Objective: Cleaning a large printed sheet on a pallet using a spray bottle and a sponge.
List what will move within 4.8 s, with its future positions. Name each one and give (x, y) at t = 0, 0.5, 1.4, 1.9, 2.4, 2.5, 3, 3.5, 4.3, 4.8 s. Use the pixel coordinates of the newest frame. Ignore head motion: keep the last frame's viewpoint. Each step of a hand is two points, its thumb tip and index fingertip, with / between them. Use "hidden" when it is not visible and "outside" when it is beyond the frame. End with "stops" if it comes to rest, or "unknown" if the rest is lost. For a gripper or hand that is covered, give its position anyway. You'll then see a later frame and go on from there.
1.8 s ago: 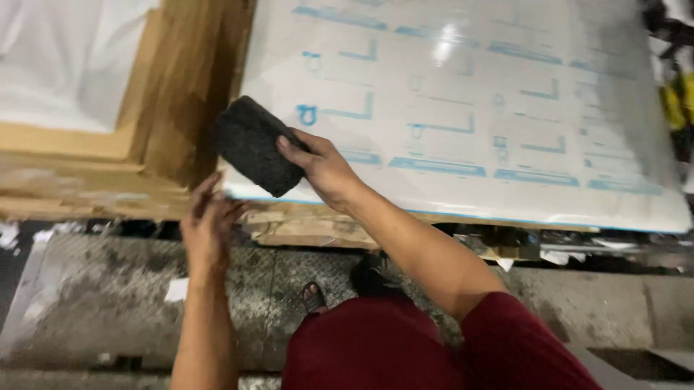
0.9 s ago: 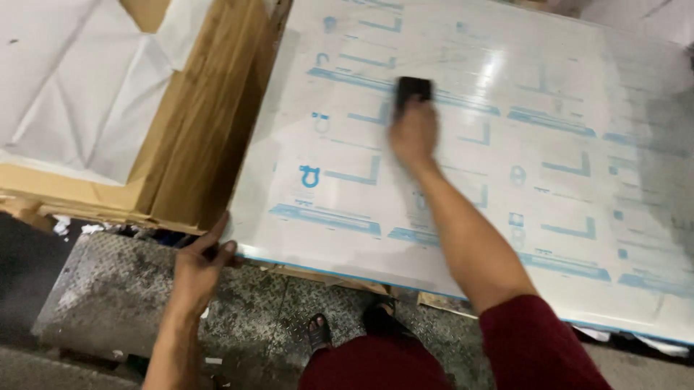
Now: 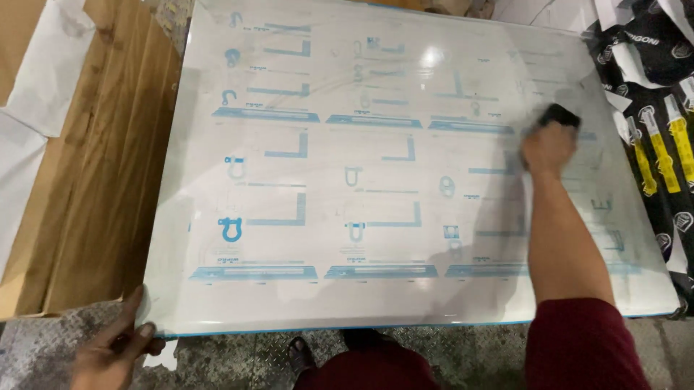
black sponge: (557, 121) (134, 156) (369, 37) (202, 256) (516, 108) (556, 89) (183, 84) (525, 52) (419, 128) (336, 116)
left hand: (149, 328)/(139, 296) (158, 326)/(146, 289) (165, 322)/(154, 292) (165, 322)/(154, 289) (162, 319)/(152, 291) (163, 320)/(154, 293) (167, 325)/(157, 291) (173, 321)/(162, 287) (160, 315)/(150, 285) (162, 322)/(152, 290)
right hand: (536, 131)/(546, 133) (154, 159)/(152, 141) (359, 56)/(363, 55) (217, 239)/(210, 228) (554, 92)/(561, 83) (526, 83)/(533, 76) (203, 110)/(197, 102) (490, 77)/(498, 66) (430, 138)/(429, 137) (344, 148)/(339, 138)

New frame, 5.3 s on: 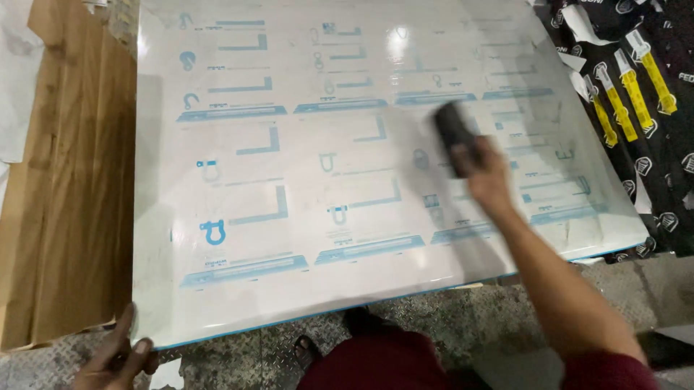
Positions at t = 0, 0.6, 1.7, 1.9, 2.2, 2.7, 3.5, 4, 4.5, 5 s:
black sponge: (458, 139) (158, 265) (171, 300) (341, 237) (462, 190) (515, 148) (539, 42) (304, 4) outside (369, 9)
left hand: (145, 348)/(131, 318) (141, 347)/(127, 319) (150, 346)/(130, 323) (147, 346)/(129, 319) (139, 358)/(124, 326) (84, 218)/(104, 210) (105, 181)/(129, 179) (115, 176)/(144, 173) (108, 179)/(138, 175) (116, 180)/(141, 177)
right hand: (456, 156)/(458, 155) (178, 303)/(162, 269) (183, 308)/(187, 283) (345, 248)/(346, 226) (472, 194)/(467, 179) (535, 144)/(526, 131) (527, 65)/(546, 58) (291, 23)/(299, 20) outside/(305, 3) (360, 24)/(366, 21)

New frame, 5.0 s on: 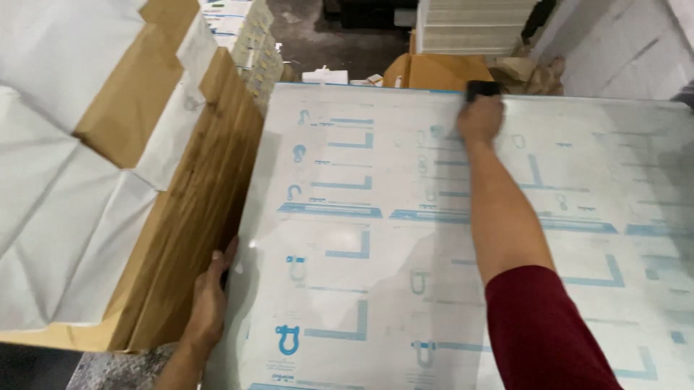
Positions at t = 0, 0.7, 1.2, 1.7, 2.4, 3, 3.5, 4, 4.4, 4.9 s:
black sponge: (483, 93) (505, 85) (371, 99) (443, 106) (252, 188) (598, 116) (603, 73) (343, 149) outside (291, 184)
left hand: (218, 248)/(238, 241) (222, 249)/(240, 237) (225, 250)/(241, 239) (224, 250)/(240, 240) (216, 253)/(235, 245) (182, 258)/(186, 269) (168, 238)/(181, 243) (193, 256)/(211, 253) (201, 247)/(215, 249) (198, 249)/(213, 253)
right hand: (470, 107)/(477, 103) (499, 96)/(509, 82) (371, 119)/(368, 113) (454, 112)/(457, 112) (264, 184)/(265, 182) (572, 129)/(575, 128) (592, 96)/(593, 90) (366, 157)/(362, 151) (677, 155)/(689, 153) (306, 191)/(303, 184)

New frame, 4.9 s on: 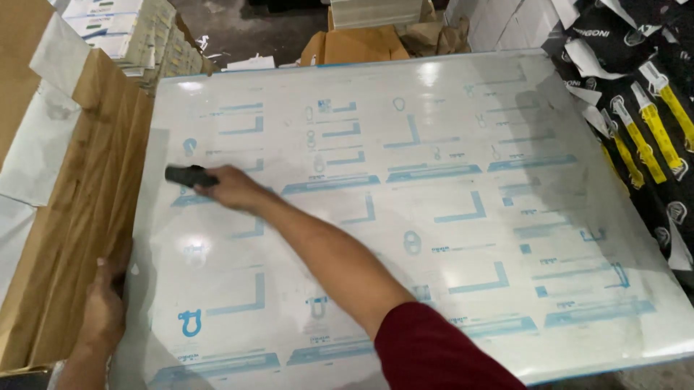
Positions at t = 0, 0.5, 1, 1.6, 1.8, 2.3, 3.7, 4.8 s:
black sponge: (191, 177) (507, 121) (297, 173) (205, 224) (327, 191) (281, 234) (617, 146) (607, 62)
left hand: (98, 257)/(125, 260) (102, 252)/(134, 244) (95, 258)/(128, 260) (96, 254)/(132, 252) (93, 255)/(135, 246) (94, 253)/(135, 243) outside outside/(380, 387)
right hand: (207, 181)/(206, 175) (482, 139)/(488, 133) (309, 172)/(310, 175) (228, 236)/(225, 223) (338, 195)/(340, 197) (300, 265)/(286, 244) (636, 141)/(627, 140) (615, 64)/(610, 49)

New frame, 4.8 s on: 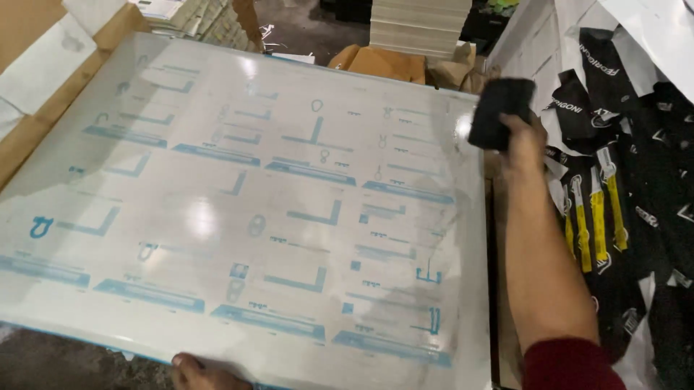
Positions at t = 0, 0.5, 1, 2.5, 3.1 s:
black sponge: (501, 113) (416, 102) (456, 93) (231, 363) (274, 285)
right hand: (504, 116)/(508, 101) (435, 112)/(422, 103) (470, 118)/(457, 94) outside/(234, 351) (292, 308)/(296, 290)

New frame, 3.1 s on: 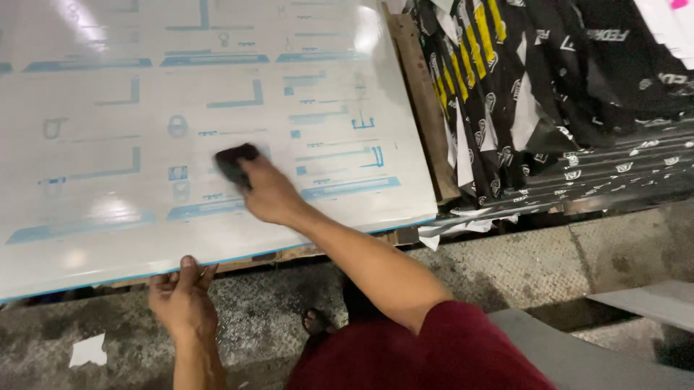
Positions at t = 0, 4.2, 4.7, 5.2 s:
black sponge: (237, 165) outside outside (415, 166)
right hand: (263, 179)/(261, 165) outside outside (440, 183)/(415, 160)

